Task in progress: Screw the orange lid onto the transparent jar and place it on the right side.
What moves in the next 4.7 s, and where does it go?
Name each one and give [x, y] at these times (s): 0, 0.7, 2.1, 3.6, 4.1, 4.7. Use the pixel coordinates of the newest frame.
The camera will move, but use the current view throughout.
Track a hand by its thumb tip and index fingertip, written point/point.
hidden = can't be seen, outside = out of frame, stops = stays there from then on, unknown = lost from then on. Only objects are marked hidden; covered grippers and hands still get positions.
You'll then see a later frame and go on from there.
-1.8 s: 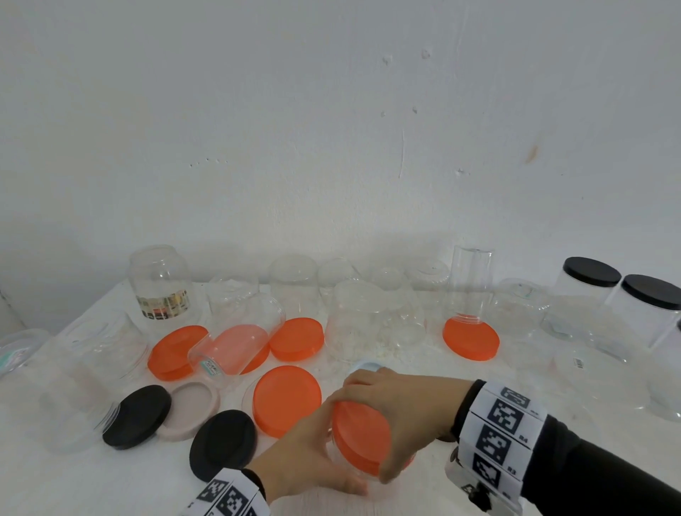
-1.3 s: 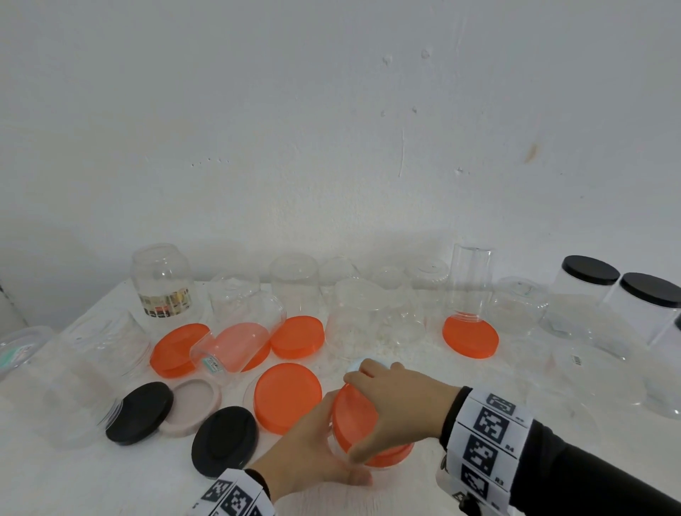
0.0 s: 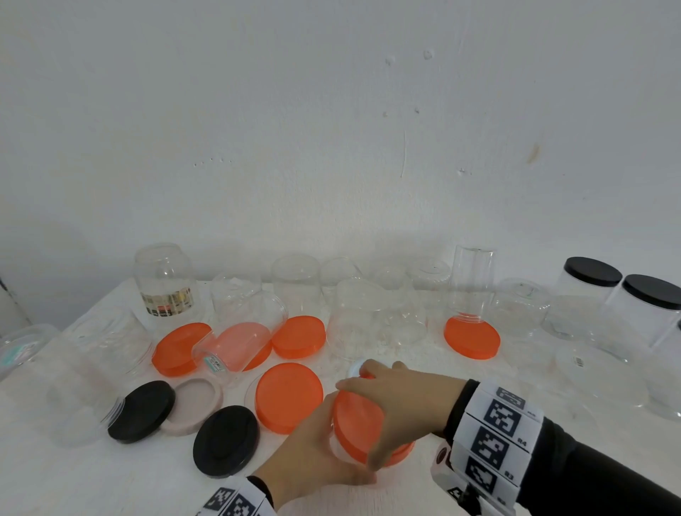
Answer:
right hand: [364, 471]/[334, 382] [343, 449]/[360, 384] [345, 456]/[343, 384] [347, 457]/[343, 381] [349, 459]/[338, 378] [358, 460]/[338, 380]

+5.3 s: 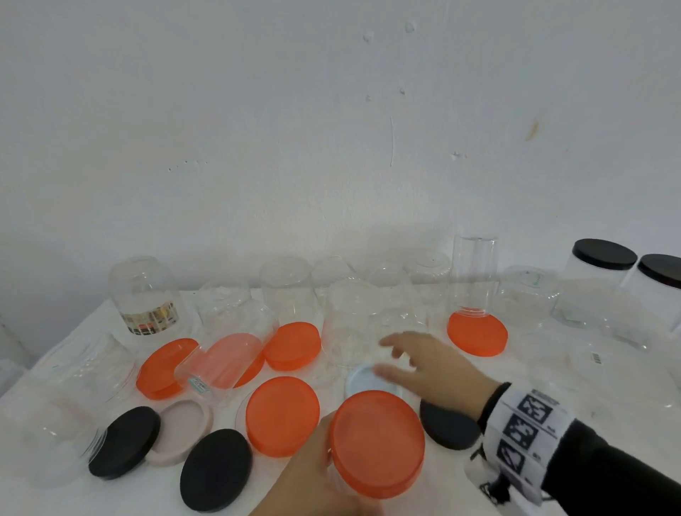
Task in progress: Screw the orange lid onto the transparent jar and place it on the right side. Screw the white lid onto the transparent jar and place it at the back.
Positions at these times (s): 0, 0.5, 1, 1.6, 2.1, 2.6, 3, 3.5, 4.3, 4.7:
orange lid: hidden hidden [408, 367] [447, 314] [430, 300] stops
short wide transparent jar: hidden hidden [407, 399] [441, 337] [429, 333] stops
white lid: [371, 384] [371, 384] hidden hidden [379, 404] [375, 397] [319, 355] [322, 349] [381, 352] [376, 353]
tall transparent jar: [400, 316] [400, 316] [439, 302] [511, 327] [506, 356] [479, 394] [406, 400] [371, 400] [378, 409] [378, 412]
right hand: [370, 366]/[372, 338] [386, 306]/[422, 302] [442, 298]/[469, 299] [528, 344]/[532, 334] [537, 395]/[511, 383] [494, 448]/[463, 404] [406, 475]/[416, 402] [370, 467]/[386, 369] [363, 437]/[382, 345] [376, 453]/[388, 342]

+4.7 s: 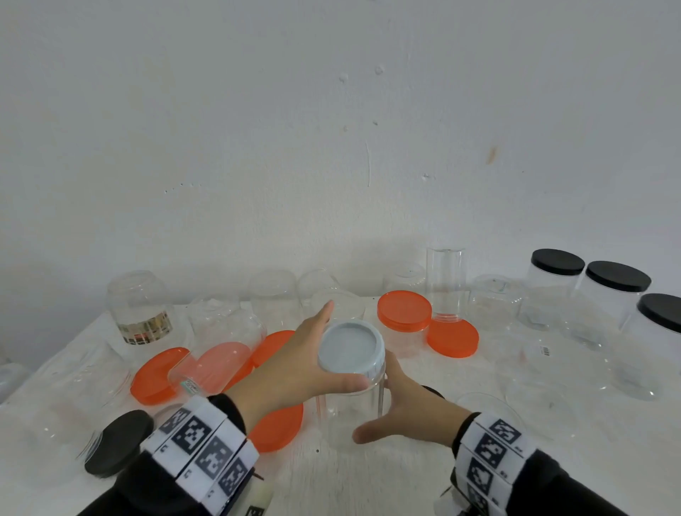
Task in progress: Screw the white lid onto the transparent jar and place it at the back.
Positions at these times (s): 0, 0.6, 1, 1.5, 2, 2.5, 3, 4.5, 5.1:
white lid: [351, 350] [334, 355] [337, 357] [338, 356] [339, 357] [340, 357] [341, 358] [335, 359] [330, 355]
tall transparent jar: [351, 400] [345, 400] [346, 402] [347, 402] [347, 401] [347, 402] [347, 403] [344, 403] [335, 400]
left hand: [370, 382]/[334, 297] [366, 410]/[334, 340] [364, 411]/[334, 343] [364, 409]/[336, 342] [363, 409]/[337, 342] [363, 410]/[338, 345] [363, 411]/[337, 346] [363, 410]/[333, 343] [337, 413]/[328, 344]
right hand: [349, 435]/[362, 341] [327, 383]/[314, 324] [339, 388]/[312, 332] [311, 384]/[325, 327] [312, 384]/[325, 332] [307, 377]/[327, 333] [308, 369]/[325, 330] [326, 386]/[308, 329] [312, 379]/[316, 322]

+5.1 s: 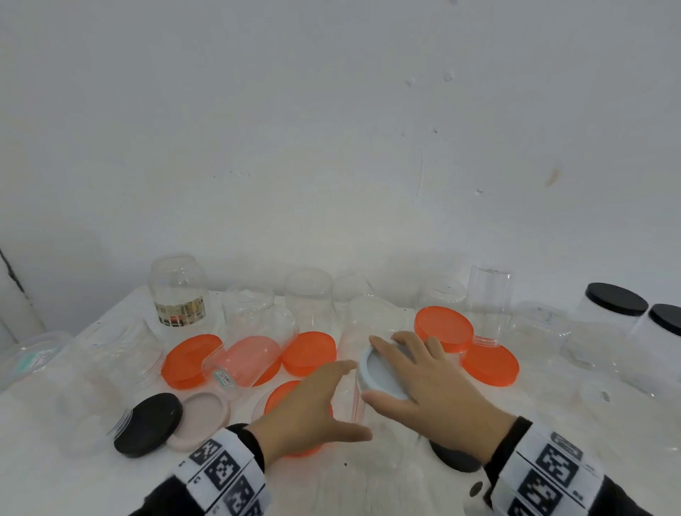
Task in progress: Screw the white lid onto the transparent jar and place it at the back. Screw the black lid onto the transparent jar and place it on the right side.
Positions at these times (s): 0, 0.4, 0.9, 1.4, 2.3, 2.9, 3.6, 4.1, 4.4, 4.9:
white lid: [387, 371] [394, 359] [294, 233] [265, 241] [285, 241] stops
tall transparent jar: [383, 419] [380, 412] [276, 248] [262, 270] [286, 275] [290, 279] stops
glossy black lid: [238, 432] [238, 432] [238, 432] [238, 432] [238, 432] [232, 462] [306, 425] [458, 361] [465, 359] [410, 383]
tall transparent jar with sticker: [248, 354] [248, 354] [243, 345] [190, 343] [185, 346] [167, 366] [231, 367] [377, 396] [404, 407] [401, 429]
left hand: [379, 431]/[371, 356] [260, 364]/[241, 321] [254, 359]/[225, 322] [184, 333]/[168, 338] [174, 334]/[170, 355] [140, 358]/[162, 353] [215, 368]/[231, 365] [386, 428]/[359, 382] [409, 453]/[384, 390] [423, 467]/[391, 374]
right hand: [360, 392]/[363, 331] [382, 402]/[363, 321] [277, 263]/[287, 203] [258, 262]/[259, 223] [284, 268]/[283, 249] [228, 482]/[219, 416] [308, 466]/[291, 393] [453, 399]/[444, 339] [464, 396]/[439, 323] [411, 414]/[372, 343]

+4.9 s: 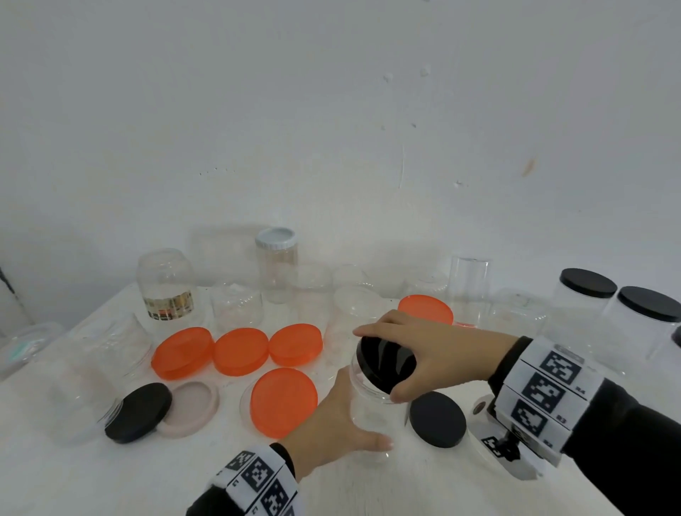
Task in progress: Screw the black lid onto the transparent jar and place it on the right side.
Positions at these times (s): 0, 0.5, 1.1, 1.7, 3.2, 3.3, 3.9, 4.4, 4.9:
glossy black lid: [386, 363] [377, 373] stops
left hand: [399, 440]/[371, 357] [398, 418]/[374, 352] [400, 417]/[375, 349] stops
right hand: [386, 390]/[350, 326] [385, 395]/[338, 343] [363, 396]/[348, 348] [370, 404]/[352, 351] [365, 400]/[356, 343] [377, 404]/[339, 345] [377, 401]/[335, 357] [377, 405]/[335, 358] [372, 404]/[342, 343]

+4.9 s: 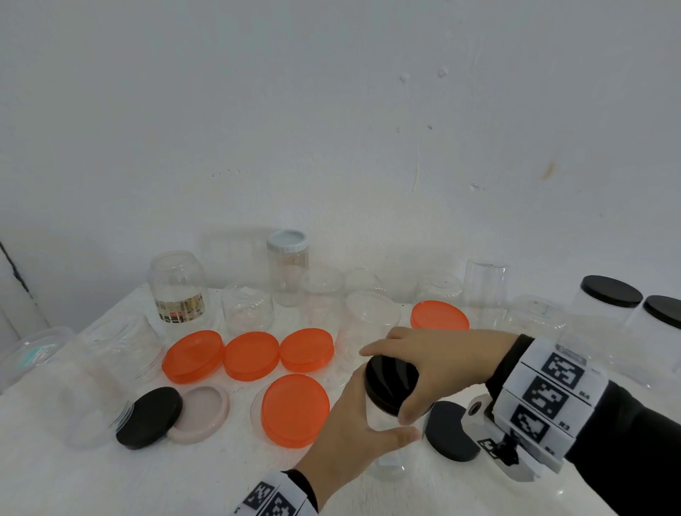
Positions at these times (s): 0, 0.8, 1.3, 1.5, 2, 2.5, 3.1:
right hand: [389, 417]/[357, 352] [372, 409]/[375, 357] [374, 414]/[366, 358] [376, 413]/[364, 354] [372, 410]/[377, 355] [370, 409]/[377, 356] [377, 412]/[363, 355]

